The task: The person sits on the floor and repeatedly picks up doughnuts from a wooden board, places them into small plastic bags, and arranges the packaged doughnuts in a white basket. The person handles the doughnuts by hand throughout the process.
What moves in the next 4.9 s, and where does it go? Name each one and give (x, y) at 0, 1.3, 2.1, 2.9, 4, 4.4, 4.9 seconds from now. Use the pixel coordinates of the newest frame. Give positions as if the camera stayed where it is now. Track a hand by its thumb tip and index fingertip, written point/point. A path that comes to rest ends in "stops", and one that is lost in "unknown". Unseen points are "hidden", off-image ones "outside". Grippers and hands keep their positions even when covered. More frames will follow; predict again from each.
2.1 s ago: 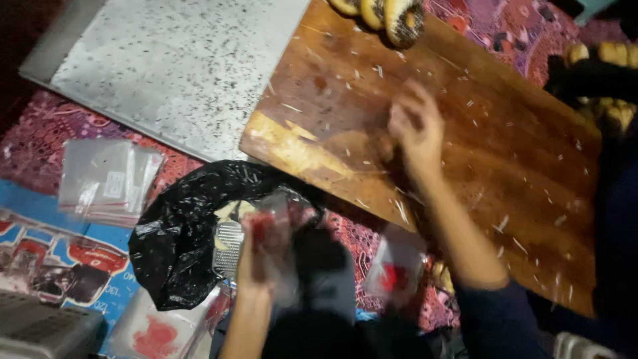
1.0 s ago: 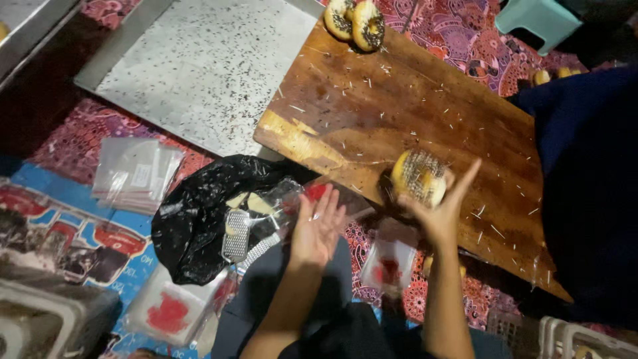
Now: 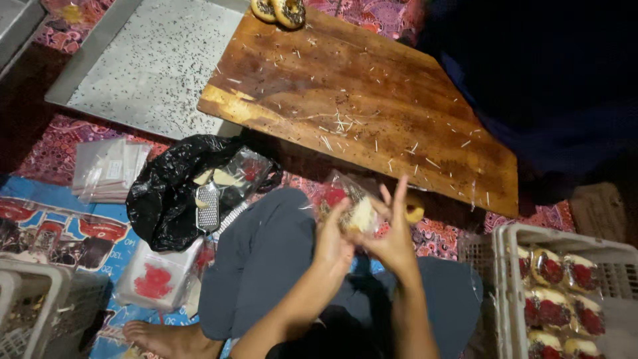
chocolate and cheese topped doughnut: (356, 214) (376, 269) (368, 206) (417, 195) stops
chocolate and cheese topped doughnut: (289, 11) (289, 11) (289, 11) (289, 11) (289, 11) (348, 177) (355, 189)
small clear plastic bag with red logo: (343, 202) (375, 272) (366, 207) (416, 196) stops
small clear plastic bag with red logo: (350, 204) (350, 204) (350, 204) (362, 199) (232, 171) (285, 154) (356, 178)
left hand: (343, 204)/(351, 201) (372, 243)/(388, 225) (325, 238)/(318, 221) (342, 198)/(313, 173) (208, 176)/(225, 172) (267, 151)/(291, 149) (348, 181)/(358, 182)
right hand: (347, 236)/(406, 176) (370, 282)/(362, 261) (379, 212)/(388, 202) (348, 211)/(344, 208) (334, 117)/(374, 75) (340, 180)/(396, 121) (374, 212)/(430, 166)

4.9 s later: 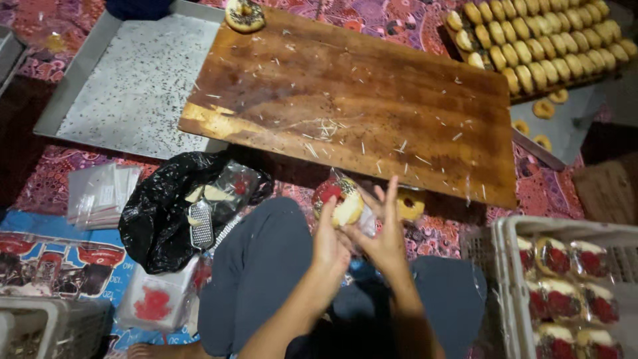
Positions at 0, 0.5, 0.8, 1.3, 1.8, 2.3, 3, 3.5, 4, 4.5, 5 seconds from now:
chocolate and cheese topped doughnut: (341, 203) (366, 259) (364, 290) (342, 288) (285, 231) (377, 210) (411, 202) stops
chocolate and cheese topped doughnut: (244, 15) (244, 15) (244, 15) (244, 15) (244, 15) (244, 15) (244, 15) (244, 15) (225, 2) (301, 103) (330, 177)
small clear plastic bag with red logo: (335, 196) (368, 255) (371, 290) (342, 295) (285, 232) (375, 211) (408, 204) stops
small clear plastic bag with red logo: (349, 214) (349, 214) (349, 214) (349, 214) (349, 214) (349, 214) (349, 216) (327, 215) (209, 231) (201, 211) (267, 175)
left hand: (329, 199)/(341, 197) (355, 238)/(363, 236) (362, 282)/(366, 278) (324, 251)/(338, 246) (270, 260)/(270, 259) (325, 237)/(318, 217) (341, 225)/(336, 191) (312, 216)/(293, 196) (197, 232)/(211, 226) (186, 214)/(199, 206) (253, 180)/(267, 170)
right hand: (355, 232)/(407, 179) (388, 245)/(385, 228) (420, 237)/(426, 230) (359, 266)/(347, 250) (312, 245)/(311, 246) (389, 222)/(393, 215) (341, 195)/(344, 191) (336, 206)/(325, 205) (212, 17)/outside (306, 129)/(339, 86) (323, 193)/(379, 134)

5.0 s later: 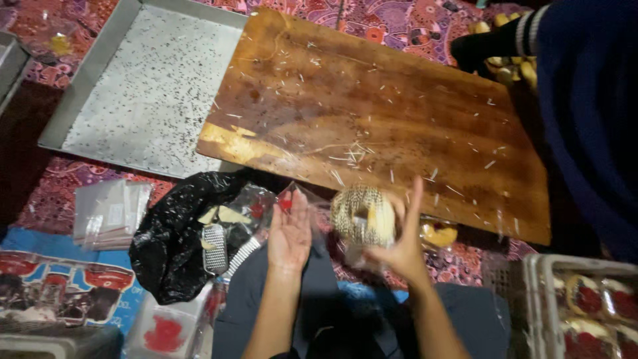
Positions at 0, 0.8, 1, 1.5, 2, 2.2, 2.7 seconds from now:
chocolate and cheese topped doughnut: (364, 216) (365, 232) (360, 240) (366, 313) (371, 358) (357, 329) (329, 271)
small clear plastic bag with red logo: (291, 203) (365, 239) (363, 247) (375, 340) outside (364, 344) (334, 281)
left hand: (274, 207)/(289, 195) (361, 232)/(371, 230) (358, 232)/(370, 230) (362, 306)/(360, 274) outside/(375, 351) outside (312, 297)/(309, 296)
right hand: (357, 236)/(421, 174) (387, 268)/(438, 220) (400, 264)/(434, 224) (400, 291)/(386, 294) (415, 313)/(415, 291) (401, 350)/(382, 325) (357, 286)/(351, 283)

